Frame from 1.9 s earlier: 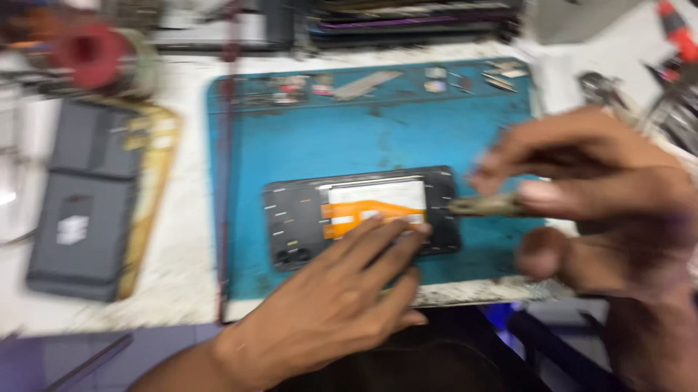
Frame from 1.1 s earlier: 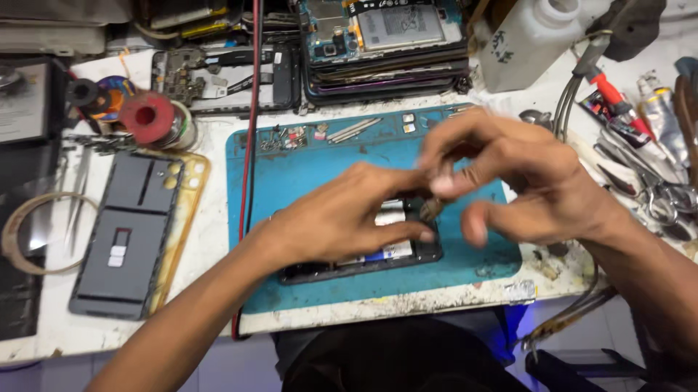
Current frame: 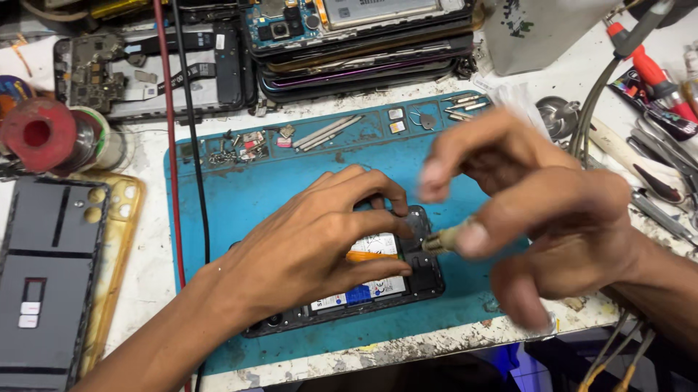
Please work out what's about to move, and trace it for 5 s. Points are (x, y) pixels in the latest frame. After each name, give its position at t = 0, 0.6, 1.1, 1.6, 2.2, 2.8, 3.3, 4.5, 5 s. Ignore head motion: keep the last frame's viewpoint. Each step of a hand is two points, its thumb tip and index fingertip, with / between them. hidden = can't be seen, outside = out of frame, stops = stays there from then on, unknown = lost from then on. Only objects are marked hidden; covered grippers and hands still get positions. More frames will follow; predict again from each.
beige precision screwdriver: (445, 240) (466, 230) (465, 220) (452, 227) (447, 143) (485, 138) (461, 160) (424, 209) (430, 209)
left hand: (401, 279)/(405, 237) (413, 272)/(417, 240) (418, 266)/(419, 242) (412, 267)/(417, 241) (317, 227)/(309, 212) (219, 174)/(211, 176) (381, 303)/(371, 258) (421, 248)/(432, 202) (437, 244)/(412, 218)
right hand: (477, 229)/(480, 209) (501, 272)/(526, 219) (497, 215)/(495, 192) (482, 221)/(469, 198) (459, 195)/(455, 107) (454, 159)/(453, 132) (443, 200)/(501, 98) (439, 221)/(442, 158) (444, 188)/(448, 168)

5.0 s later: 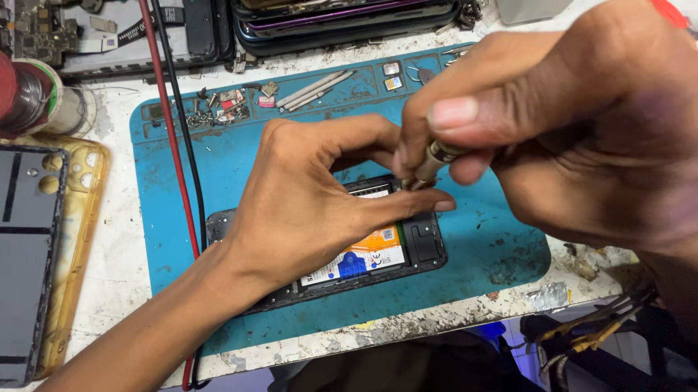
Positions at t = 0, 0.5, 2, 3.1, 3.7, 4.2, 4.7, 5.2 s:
beige precision screwdriver: (434, 161) (427, 164) (438, 122) (486, 72) (477, 96) (462, 110) (478, 102) (482, 122)
left hand: (441, 205)/(412, 176) (445, 212)/(396, 76) (400, 208)/(391, 118) (179, 106)/(193, 41) (391, 273)/(380, 228) (392, 274)/(371, 235) (420, 162)/(433, 125) (437, 188)/(438, 133)
right hand: (450, 138)/(459, 104) (456, 132)/(474, 90) (473, 156)/(495, 63) (472, 89)/(463, 58) (477, 135)/outside (459, 152)/(472, 22) (466, 126)/(520, 28) (497, 138)/(510, 44)

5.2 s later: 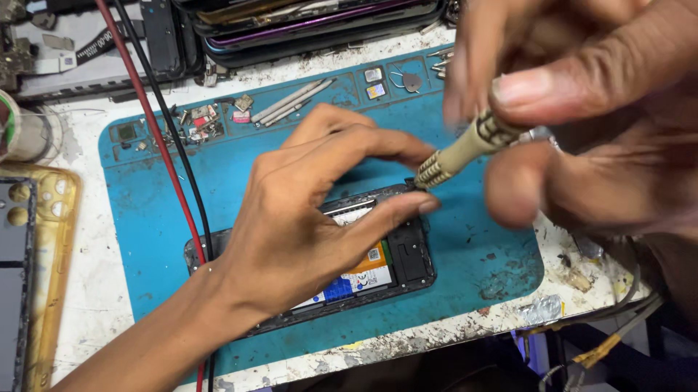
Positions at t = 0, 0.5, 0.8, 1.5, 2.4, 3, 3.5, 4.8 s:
beige precision screwdriver: (467, 147) (461, 142) (459, 129) (470, 145) (463, 142) (458, 131) (534, 76) (530, 101)
left hand: (423, 213)/(421, 156) (430, 204)/(438, 146) (436, 208)/(433, 128) (413, 227)/(394, 134) (404, 220)/(389, 134) (408, 222)/(392, 136) (403, 199)/(413, 139) (246, 187)/(221, 145)
right hand: (484, 161)/(494, 63) (502, 156)/(487, 79) (532, 125)/(499, 75) (512, 152)/(505, 67) (473, 137)/(473, 82) (457, 152)/(465, 40) (499, 108)/(491, 79) (504, 125)/(466, 112)

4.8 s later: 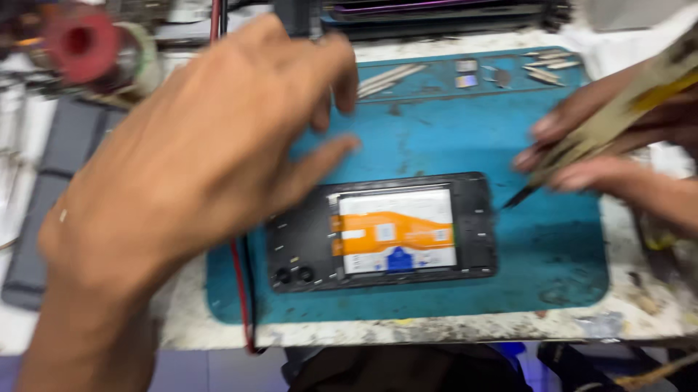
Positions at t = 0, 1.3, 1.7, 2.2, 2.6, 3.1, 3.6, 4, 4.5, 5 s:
beige precision screwdriver: (611, 122) (594, 152) (576, 192) (580, 203) (586, 178) (574, 190) (587, 176) (602, 151) (577, 184) (568, 195)
left hand: (338, 148)/(327, 104) (522, 229)/(537, 158) (538, 229)/(540, 180) (517, 229)/(532, 180) (535, 247)/(510, 173) (481, 252)/(540, 143) (480, 232)/(506, 156) (478, 227)/(495, 164) (467, 215)/(480, 164) (467, 215)/(477, 175)
right hand: (578, 143)/(536, 125) (565, 170)/(682, 31) (565, 207)/(607, 140) (616, 183)/(625, 159) (593, 186)/(597, 162) (584, 181)/(582, 145) (587, 181)/(573, 124) (574, 178)/(562, 120) (551, 217)/(573, 113) (564, 238)/(562, 124)

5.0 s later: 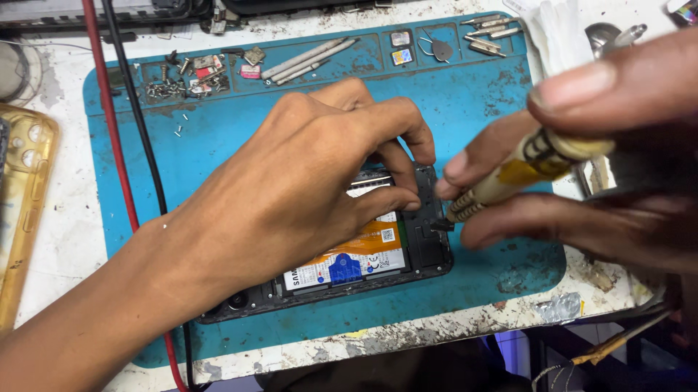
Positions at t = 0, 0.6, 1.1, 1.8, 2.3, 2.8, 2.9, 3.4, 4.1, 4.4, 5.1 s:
beige precision screwdriver: (513, 177) (536, 232) (518, 182) (513, 187) (521, 180) (472, 214) (518, 220) (532, 214) (568, 189) (540, 72) (520, 50)
left hand: (412, 207)/(418, 163) (413, 205)/(414, 160) (254, 99)/(258, 60) (137, 58)/outside (159, 72)/(147, 47) (447, 255)/(487, 130) (453, 230)/(477, 121) (424, 233)/(451, 147) (426, 245)/(457, 179) (306, 147)/(322, 87) (157, 70)/(148, 30)
right hand: (512, 225)/(501, 98) (546, 218)/(481, 185) (554, 138)/(535, 150) (505, 141)/(499, 134) (508, 143)/(507, 125) (556, 231)/(548, 183) (566, 236)/(561, 178) (508, 222)/(561, 202) (526, 237)/(590, 118) (520, 97)/(549, 38) (509, 78)/(505, 24)

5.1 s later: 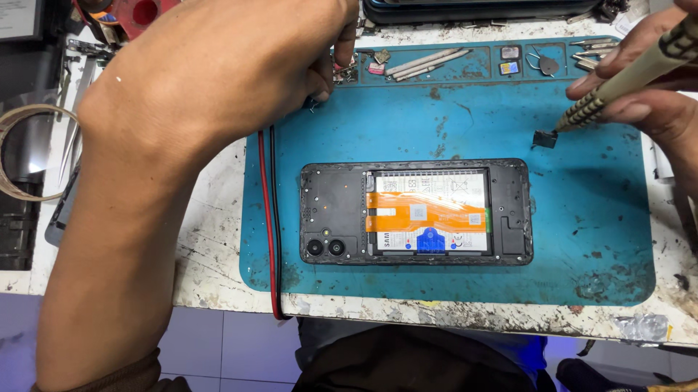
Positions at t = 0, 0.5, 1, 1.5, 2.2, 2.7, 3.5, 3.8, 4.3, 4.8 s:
beige precision screwdriver: (627, 78) outside (691, 231) outside (658, 300) outside outside outside (658, 161) (645, 124)
left hand: (308, 62)/(312, 31) (442, 172)/(456, 129) (490, 302)/(497, 236) (487, 291)/(499, 235) (492, 288)/(502, 230) (489, 288)/(499, 234) (495, 291)/(493, 228) (512, 224)/(497, 190) (286, 50)/(292, 51) (281, 55)/(287, 60)
right hand: (611, 104)/(614, 53) (668, 189)/(623, 179) (629, 266)/(625, 220) outside outside outside outside/(657, 216) outside/(695, 166) (692, 143)/(651, 123) (627, 143)/(639, 96)

